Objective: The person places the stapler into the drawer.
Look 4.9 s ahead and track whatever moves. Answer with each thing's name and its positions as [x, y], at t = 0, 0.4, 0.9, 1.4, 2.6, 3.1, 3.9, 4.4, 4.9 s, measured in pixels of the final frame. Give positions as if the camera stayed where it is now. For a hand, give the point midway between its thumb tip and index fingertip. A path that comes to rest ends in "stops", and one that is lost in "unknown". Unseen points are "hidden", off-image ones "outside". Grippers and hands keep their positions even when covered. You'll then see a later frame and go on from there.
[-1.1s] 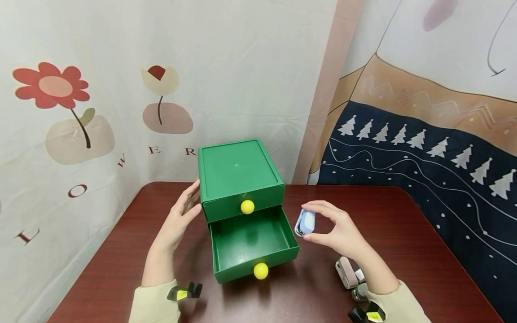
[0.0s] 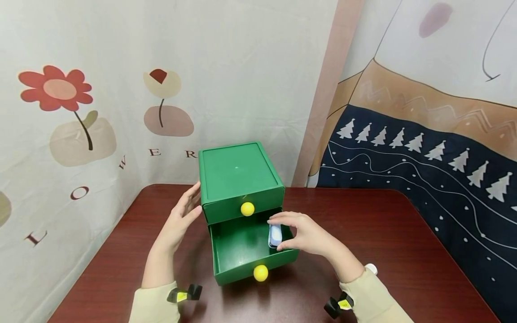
pale pink mini stapler: [345, 275] [345, 275] [345, 275] [345, 275] [346, 275] [346, 275] [345, 275] [342, 269] [335, 258]
right hand: [266, 237] [268, 235] [297, 232] [319, 246] [335, 275] [336, 276] [334, 275] [331, 266] [323, 257]

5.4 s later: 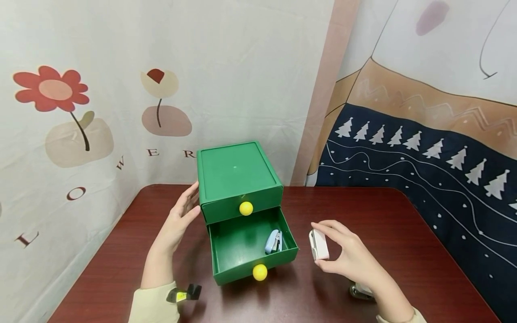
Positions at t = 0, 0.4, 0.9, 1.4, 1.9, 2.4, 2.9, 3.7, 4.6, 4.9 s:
pale pink mini stapler: [318, 245] [301, 239] [277, 235] [264, 236] [260, 236] [257, 242] stops
right hand: [307, 244] [290, 238] [265, 236] [253, 236] [249, 237] [252, 234] [275, 237] [337, 254] [359, 269] [361, 273]

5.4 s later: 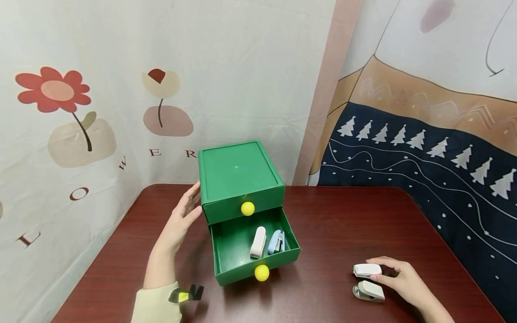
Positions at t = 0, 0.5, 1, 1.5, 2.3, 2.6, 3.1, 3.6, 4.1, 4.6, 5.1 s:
white mini stapler: [368, 270] [363, 260] [348, 252] [326, 244] [274, 236] [257, 239] [242, 243] [240, 254] [234, 264] stops
right hand: [363, 270] [358, 261] [344, 253] [322, 245] [270, 239] [251, 241] [236, 244] [233, 248] [249, 254] [255, 282] [254, 276]

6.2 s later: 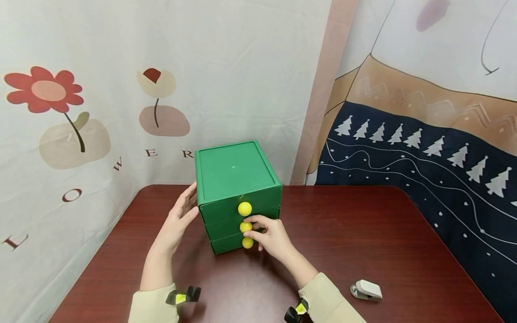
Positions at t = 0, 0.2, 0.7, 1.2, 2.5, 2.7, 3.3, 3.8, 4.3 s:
green drawer with yellow knob: [243, 241] [243, 241] [243, 241] [243, 242] [253, 273] [255, 278] stops
right hand: [236, 229] [240, 230] [244, 244] [239, 245] [250, 280] [251, 286] [258, 287] [287, 280] [321, 276]

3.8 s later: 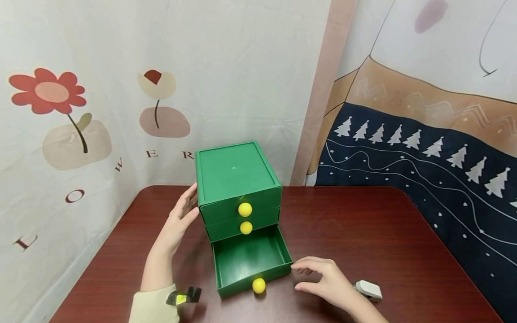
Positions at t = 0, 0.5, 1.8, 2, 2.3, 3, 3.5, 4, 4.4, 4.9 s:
cream-grey mini stapler: [368, 290] hidden [366, 290] [366, 289] [364, 287] [341, 268] [315, 254] [289, 249] [271, 251] [262, 253]
right hand: [287, 280] [320, 275] [355, 289] [355, 290] [351, 287] [330, 268] [304, 256] [278, 252] [260, 254] [249, 256]

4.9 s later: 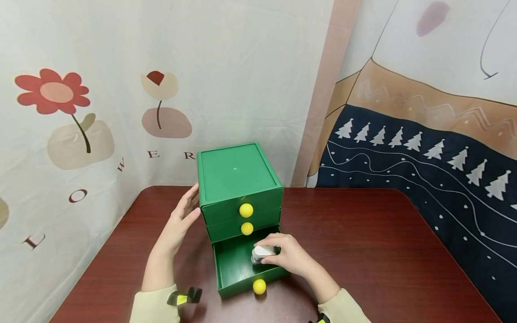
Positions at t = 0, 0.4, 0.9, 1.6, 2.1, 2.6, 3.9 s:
green drawer with yellow knob: [256, 281] [256, 281] [256, 281] [256, 281] [256, 281] [254, 277] [245, 243]
right hand: [250, 257] [249, 257] [255, 262] [252, 292] [249, 293] [248, 285] [238, 246]

